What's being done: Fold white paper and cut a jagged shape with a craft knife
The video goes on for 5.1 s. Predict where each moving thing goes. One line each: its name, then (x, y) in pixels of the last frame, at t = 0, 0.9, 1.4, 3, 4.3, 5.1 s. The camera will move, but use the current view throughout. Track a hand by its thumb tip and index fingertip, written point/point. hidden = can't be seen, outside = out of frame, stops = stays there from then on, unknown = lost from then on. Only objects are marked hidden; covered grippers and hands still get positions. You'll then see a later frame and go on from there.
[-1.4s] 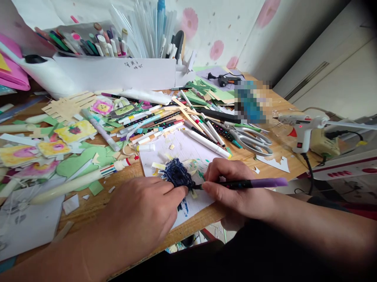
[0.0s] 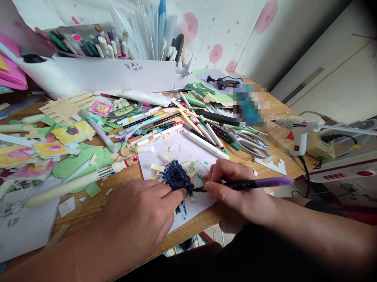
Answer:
black and purple brush pen: (243, 185) (245, 180) (246, 185) (259, 197) (256, 214) (253, 214)
dark blue woven paper craft: (177, 177) (176, 176) (178, 179) (185, 183) stops
left hand: (168, 201)/(184, 199) (167, 202)/(181, 203) (169, 207)/(181, 213) (171, 215)/(180, 221) (174, 212)/(178, 222) (177, 213)/(181, 220)
right hand: (206, 187)/(221, 195) (208, 182)/(221, 189) (210, 191)/(223, 196) (214, 200)/(230, 207) (208, 211)/(223, 220) (210, 211)/(226, 220)

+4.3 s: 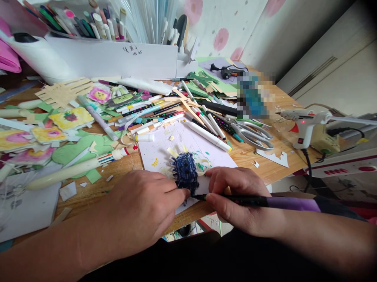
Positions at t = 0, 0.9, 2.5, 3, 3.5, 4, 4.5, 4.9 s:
black and purple brush pen: (257, 201) (254, 201) (262, 183) (251, 180) (247, 174) (242, 161) (241, 145) (229, 144)
left hand: (174, 198)/(178, 208) (176, 199)/(180, 206) (171, 195)/(187, 196) (168, 195)/(187, 193) (168, 196)/(186, 194) (168, 193)/(187, 192) (157, 170)/(173, 172) (157, 169)/(176, 164)
right hand: (208, 198)/(223, 206) (209, 198)/(226, 207) (215, 182)/(229, 187) (209, 177)/(221, 183) (209, 174)/(221, 182) (206, 163)/(218, 168) (208, 149)/(217, 148) (196, 152)/(204, 152)

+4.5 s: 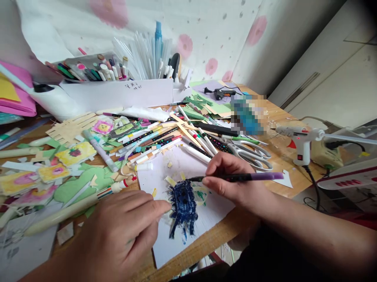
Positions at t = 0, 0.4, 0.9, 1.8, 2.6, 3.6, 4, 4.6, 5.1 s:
black and purple brush pen: (236, 178) (225, 176) (222, 168) (217, 170) (199, 170) (199, 173) (200, 170) stops
dark blue woven paper craft: (184, 204) (183, 204) (182, 208) (172, 217) (174, 234) (174, 235) stops
left hand: (155, 209)/(171, 208) (156, 203)/(176, 195) (152, 201)/(173, 199) (161, 199)/(176, 194) (159, 209)/(177, 211) (160, 210)/(177, 212) stops
right hand: (204, 183)/(213, 180) (194, 184)/(202, 184) (191, 175)/(199, 177) (193, 167)/(207, 175) (172, 177)/(192, 183) (172, 183)/(191, 187) (171, 181)/(191, 186) (173, 179)/(192, 185) (174, 177)/(193, 183)

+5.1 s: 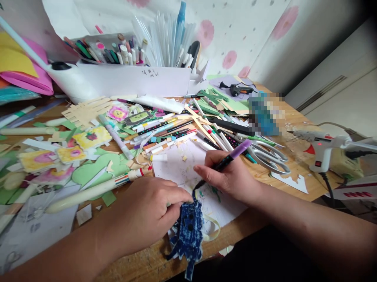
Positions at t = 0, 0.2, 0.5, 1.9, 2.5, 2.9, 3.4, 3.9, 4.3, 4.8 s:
black and purple brush pen: (223, 164) (220, 163) (222, 162) (226, 166) (225, 166) (228, 163) (243, 169) (229, 224) (203, 180) (225, 185)
dark blue woven paper craft: (190, 228) (188, 227) (187, 227) (188, 227) (188, 228) (188, 229) (188, 223) (190, 225) (197, 202) (205, 202)
left hand: (173, 200)/(190, 206) (174, 200)/(190, 205) (174, 199)/(189, 205) (174, 199)/(190, 206) (173, 201)/(189, 207) (174, 200)/(190, 205) (172, 191)/(184, 195) (171, 196)/(176, 200) (172, 203)/(176, 209) (178, 210)/(179, 210)
right hand: (193, 168)/(212, 177) (193, 168)/(211, 176) (195, 167)/(211, 174) (195, 174)/(213, 181) (197, 168)/(215, 177) (197, 166)/(214, 174) (212, 167)/(209, 161) (218, 214)/(207, 208) (197, 167)/(187, 168) (218, 180)/(208, 179)

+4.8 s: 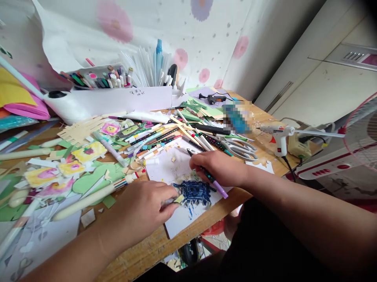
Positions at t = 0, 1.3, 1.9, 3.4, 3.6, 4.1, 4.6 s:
black and purple brush pen: (209, 175) (235, 191) (234, 194) (234, 197) (233, 197) (233, 194) (233, 193)
dark blue woven paper craft: (194, 192) (183, 183) stops
left hand: (173, 201)/(174, 202) (171, 200)/(182, 204) (173, 205)/(182, 207) stops
right hand: (203, 172)/(195, 173) (208, 197)/(214, 196) (206, 201)/(213, 201) (205, 203)/(214, 204) (206, 202)/(215, 203) (207, 199)/(214, 202) (207, 198)/(214, 201)

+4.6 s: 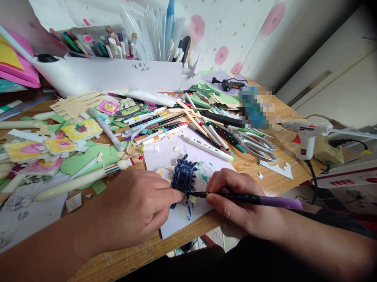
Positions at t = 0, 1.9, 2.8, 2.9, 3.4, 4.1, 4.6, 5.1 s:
black and purple brush pen: (246, 199) (239, 205) (247, 196) (238, 200) (256, 195) (276, 172) (246, 202) (246, 204)
right hand: (211, 200)/(220, 205) (207, 206)/(218, 213) (210, 198)/(220, 207) (209, 201)/(220, 208) (217, 196)/(229, 206) (234, 180)/(239, 185) (212, 202)/(219, 205) (210, 204)/(217, 209)

